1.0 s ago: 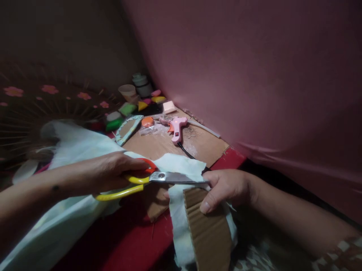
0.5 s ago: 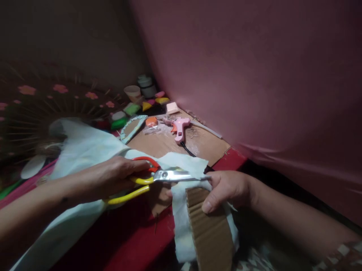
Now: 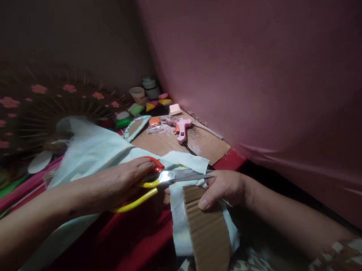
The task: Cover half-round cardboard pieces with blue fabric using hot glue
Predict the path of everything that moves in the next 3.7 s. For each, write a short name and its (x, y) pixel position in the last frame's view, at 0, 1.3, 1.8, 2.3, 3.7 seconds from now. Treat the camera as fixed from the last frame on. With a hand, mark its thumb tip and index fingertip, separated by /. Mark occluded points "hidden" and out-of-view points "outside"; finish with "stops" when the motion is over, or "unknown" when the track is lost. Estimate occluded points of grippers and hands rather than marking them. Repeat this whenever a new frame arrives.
scissors with red and yellow handles: (159, 179) (98, 176) outside hidden (20, 209)
large light blue fabric: (99, 160) (84, 191) outside outside outside
half-round cardboard with blue fabric backing: (206, 224) (191, 222) (160, 215) (118, 207) (102, 169)
left hand: (148, 185)/(158, 180) (82, 184)/(76, 186) outside unknown
right hand: (204, 211)/(174, 195) (195, 216)/(164, 193) (161, 195)/(140, 178) (127, 191)/(108, 181) (76, 174)/(55, 157)

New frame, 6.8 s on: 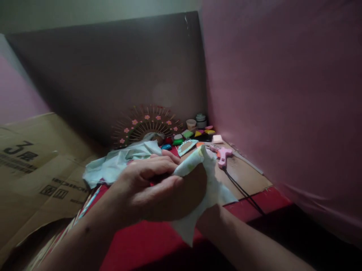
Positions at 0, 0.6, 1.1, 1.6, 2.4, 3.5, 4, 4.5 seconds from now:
half-round cardboard with blue fabric backing: (186, 192) (179, 184) (179, 186) (181, 181) (188, 178) (185, 180) (190, 178) (189, 177)
left hand: (180, 176)/(186, 183) (185, 165)/(182, 175) (184, 166)/(183, 177) (180, 172)/(180, 162) (184, 174)/(187, 175) (178, 189)/(173, 193) (175, 184)/(178, 185) (175, 183)/(176, 181)
right hand: (179, 162)/(164, 156) (188, 165)/(182, 156) (184, 167)/(180, 160) (185, 167)/(182, 161) (187, 166)/(180, 165) (191, 167)/(188, 165) (197, 164)/(195, 163) (198, 163)/(196, 159)

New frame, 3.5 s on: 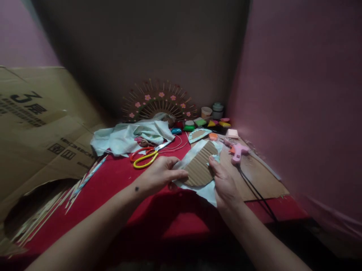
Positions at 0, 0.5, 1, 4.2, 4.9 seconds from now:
half-round cardboard with blue fabric backing: (199, 168) (205, 167) (204, 166) (194, 151) (194, 151)
pink hot glue gun: (238, 151) (238, 151) (238, 151) (173, 145) (176, 149)
left hand: (190, 175)/(183, 178) (188, 170)/(190, 172) (190, 169)/(189, 167) (186, 150)/(188, 137) (186, 153)/(190, 138)
right hand: (208, 156)/(203, 153) (215, 154)/(211, 152) (217, 153)/(213, 149) (198, 139)/(194, 139) (198, 140)/(197, 140)

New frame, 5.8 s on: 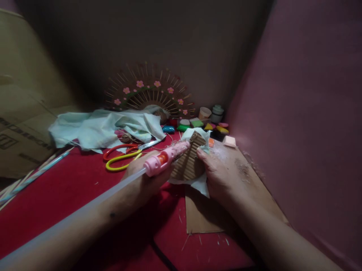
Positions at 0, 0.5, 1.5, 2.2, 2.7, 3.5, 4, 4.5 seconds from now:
half-round cardboard with blue fabric backing: (190, 161) (193, 159) (197, 155) (202, 150) (199, 153) (206, 148) (209, 145) (209, 144)
pink hot glue gun: (165, 158) (166, 158) (169, 161) (171, 162) (170, 162) (173, 164) stops
left hand: (177, 165)/(184, 146) (180, 165)/(185, 147) (176, 167)/(183, 153) (180, 169)/(188, 154) (180, 168)/(187, 155) (177, 172)/(182, 157) (178, 170)/(186, 156) (178, 170)/(186, 156)
right hand: (197, 147)/(190, 145) (200, 146)/(192, 143) (205, 142)/(200, 141) (210, 139)/(204, 138) (207, 140)/(199, 139) (214, 136)/(207, 136) (219, 135)/(208, 134) (220, 134)/(210, 133)

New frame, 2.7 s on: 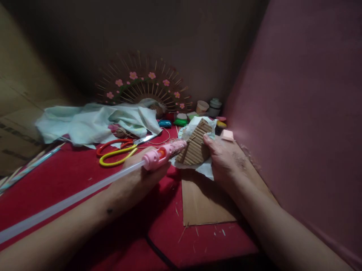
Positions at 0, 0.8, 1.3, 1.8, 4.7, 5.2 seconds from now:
half-round cardboard with blue fabric backing: (196, 147) (202, 141) (205, 139) (206, 137) (199, 162) (198, 165)
pink hot glue gun: (163, 154) (166, 157) (166, 158) (165, 157) (240, 162) (240, 162)
right hand: (203, 133)/(196, 132) (211, 129)/(204, 129) (215, 127)/(205, 127) (216, 127)/(207, 126) (211, 145)/(203, 142) (206, 148)/(201, 146)

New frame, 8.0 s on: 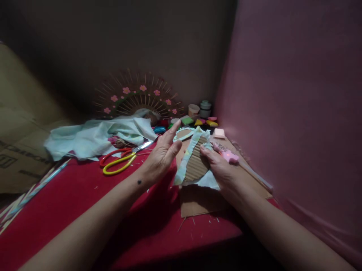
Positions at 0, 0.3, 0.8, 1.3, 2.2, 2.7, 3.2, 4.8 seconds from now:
half-round cardboard with blue fabric backing: (196, 160) (195, 164) (198, 166) (201, 158) (193, 167) (190, 161) (190, 167) (233, 131)
left hand: (184, 142)/(183, 123) (192, 156)/(193, 137) (200, 167)/(197, 140) (193, 159)/(191, 139) (191, 157)/(191, 160) (187, 152)/(188, 153) (187, 154)/(188, 146) (200, 137)/(196, 130)
right hand: (199, 145)/(195, 142) (196, 148)/(193, 142) (197, 149)/(194, 141) (202, 143)/(196, 141) (193, 154)/(183, 148) (192, 159)/(190, 138) (192, 163)/(187, 140) (205, 147)/(209, 135)

